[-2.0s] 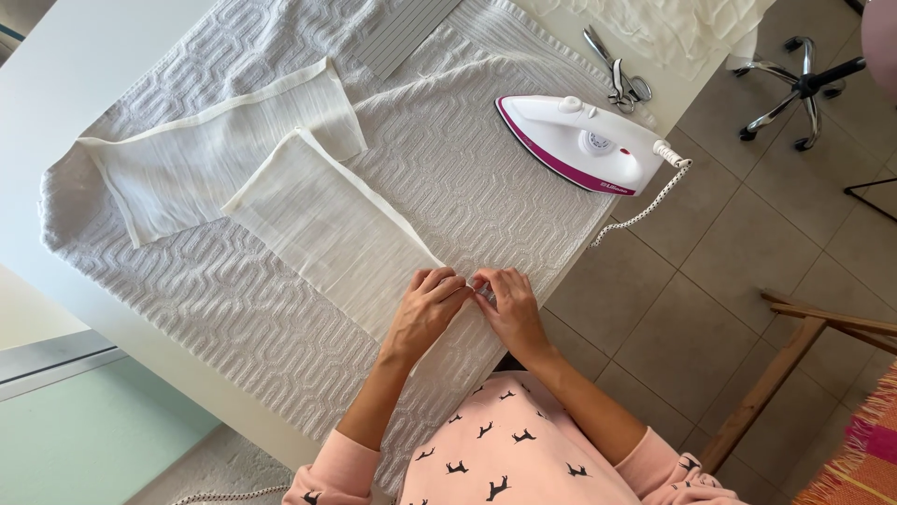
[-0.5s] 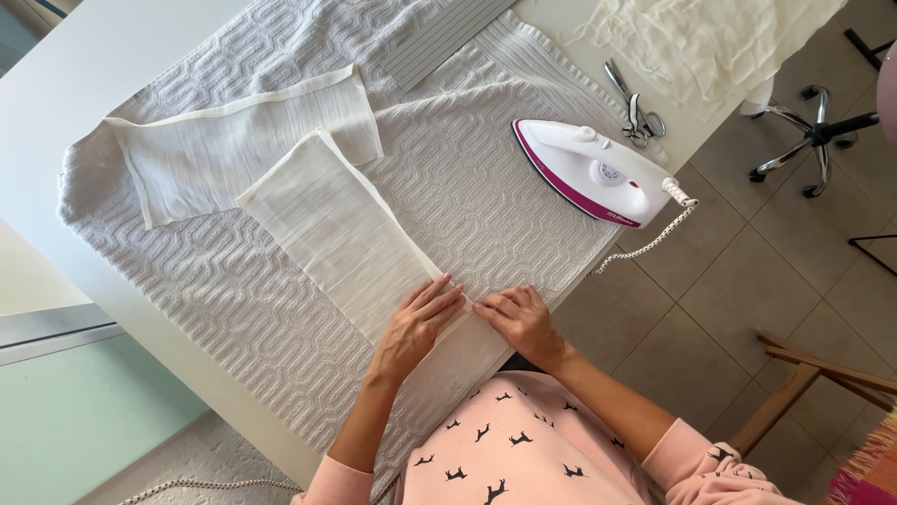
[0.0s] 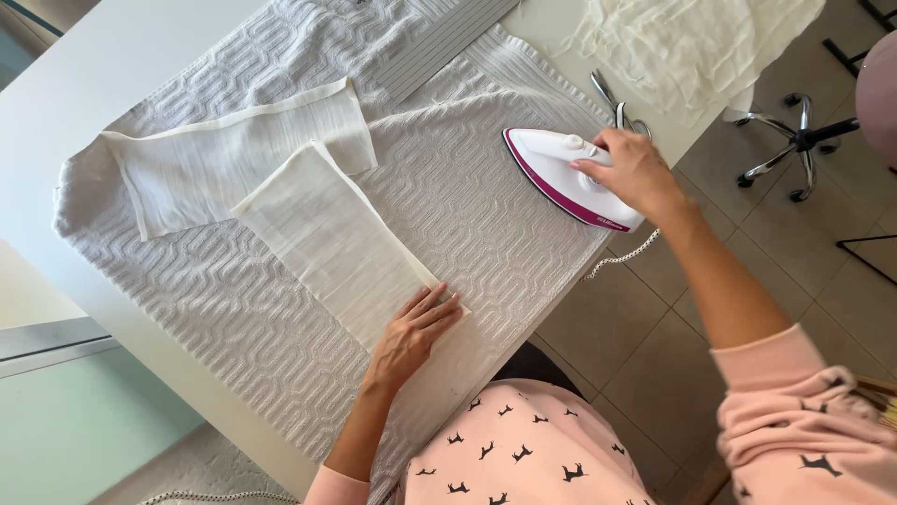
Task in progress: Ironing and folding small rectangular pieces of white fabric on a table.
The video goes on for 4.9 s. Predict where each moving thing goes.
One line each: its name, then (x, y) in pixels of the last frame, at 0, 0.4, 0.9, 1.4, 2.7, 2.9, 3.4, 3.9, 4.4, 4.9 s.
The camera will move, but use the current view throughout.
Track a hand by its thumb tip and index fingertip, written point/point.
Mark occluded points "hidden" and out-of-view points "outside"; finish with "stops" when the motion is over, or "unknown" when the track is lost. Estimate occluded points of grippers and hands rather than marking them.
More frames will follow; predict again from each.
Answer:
white and magenta steam iron: (575, 177) (549, 321) (540, 351) (539, 236) (544, 228) stops
left hand: (440, 318)/(458, 310) (431, 310)/(455, 295) (443, 304)/(455, 290) (450, 290)/(455, 287) (457, 313)/(462, 310) (456, 315)/(464, 310) (452, 293)/(458, 284) (463, 296)/(469, 294) (458, 298)/(460, 303) (457, 302)/(459, 305)
right hand: (576, 168)/(603, 148) (541, 331)/(560, 323) (529, 352)/(547, 359) (528, 234)/(550, 251) (469, 298)/(472, 286) (471, 299)/(475, 288) (472, 304)/(474, 294) (468, 303)/(472, 296) (469, 301)/(473, 299) (474, 308)/(467, 306)

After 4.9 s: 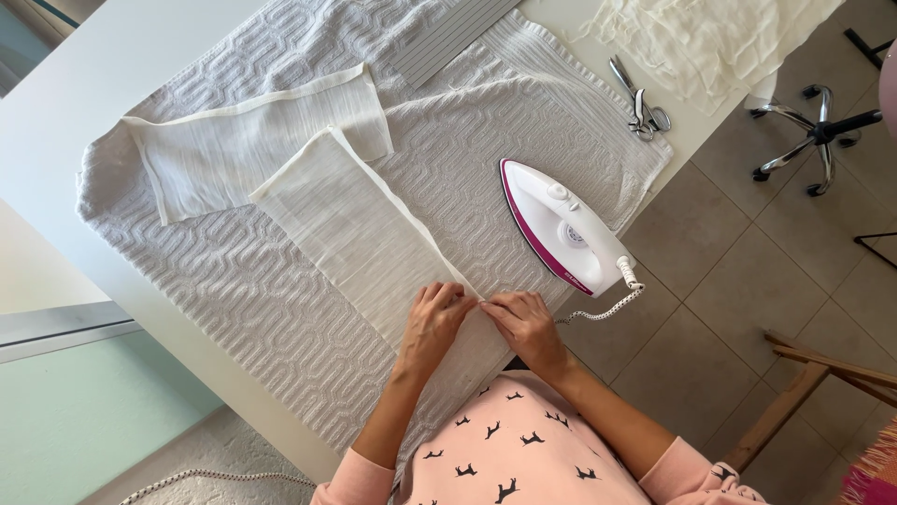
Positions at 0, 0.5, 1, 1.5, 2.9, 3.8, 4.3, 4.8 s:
white and magenta steam iron: (562, 229) (562, 229) (562, 229) (544, 352) (516, 341) (521, 339) (514, 338) (488, 316)
left hand: (470, 303)/(472, 305) (462, 313)/(472, 300) (472, 321)/(477, 307) (474, 326)/(465, 284) (426, 253)/(418, 260) (451, 274)/(446, 276) (412, 240)/(408, 240) (404, 236)/(402, 238)
right hand: (487, 310)/(480, 308) (489, 308)/(479, 305) (562, 230)/(584, 206) (538, 356)/(556, 345) (509, 356)/(532, 350) (517, 353)/(539, 346) (507, 347)/(529, 343) (480, 316)/(500, 315)

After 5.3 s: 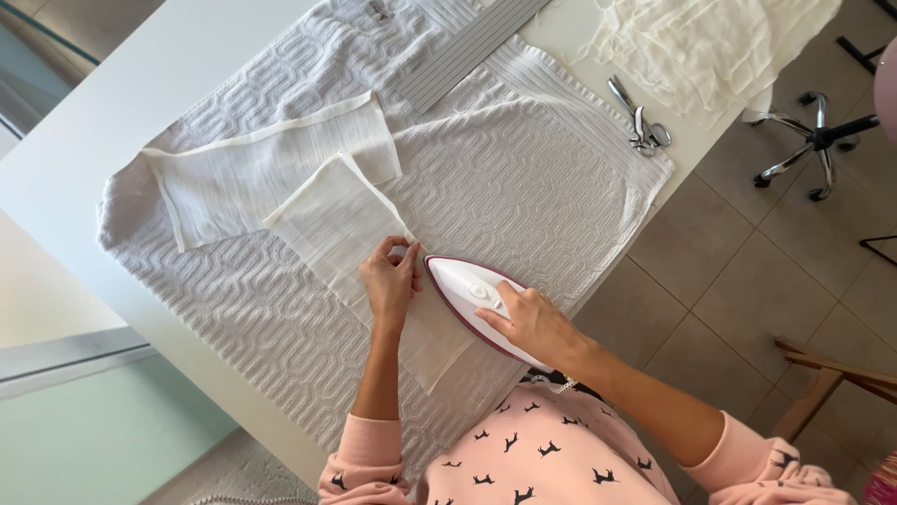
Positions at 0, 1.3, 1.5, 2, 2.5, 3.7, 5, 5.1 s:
rectangular white fabric piece: (370, 267) (370, 263) (369, 262) (368, 263) (365, 260) (392, 276) stops
left hand: (414, 245)/(411, 248) (410, 243)/(409, 246) (411, 242)/(409, 245) (410, 240)/(409, 243) (415, 245)/(414, 249) (383, 208)/(365, 198) (352, 167)/(334, 149) (350, 166)/(332, 148)
right hand: (475, 310)/(500, 303) (468, 299)/(495, 295) (468, 298)/(495, 295) (468, 298)/(494, 290) (475, 295)/(497, 283) (477, 303)/(499, 297) stops

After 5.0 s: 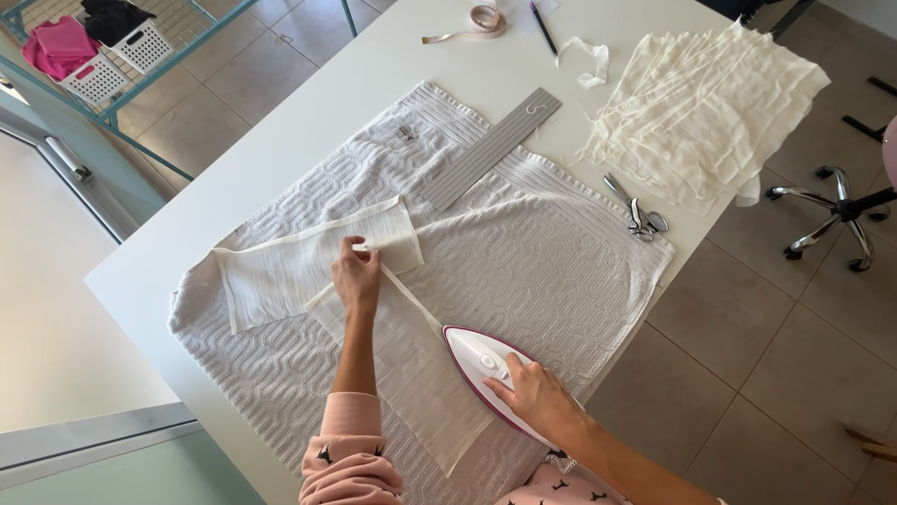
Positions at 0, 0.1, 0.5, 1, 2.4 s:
white and magenta steam iron: (498, 376) (499, 375) (500, 374) (511, 369) (601, 294)
right hand: (487, 381)/(509, 376) (488, 381)/(510, 376) (491, 381)/(512, 372) (504, 373)/(526, 363) (509, 367)/(507, 347)

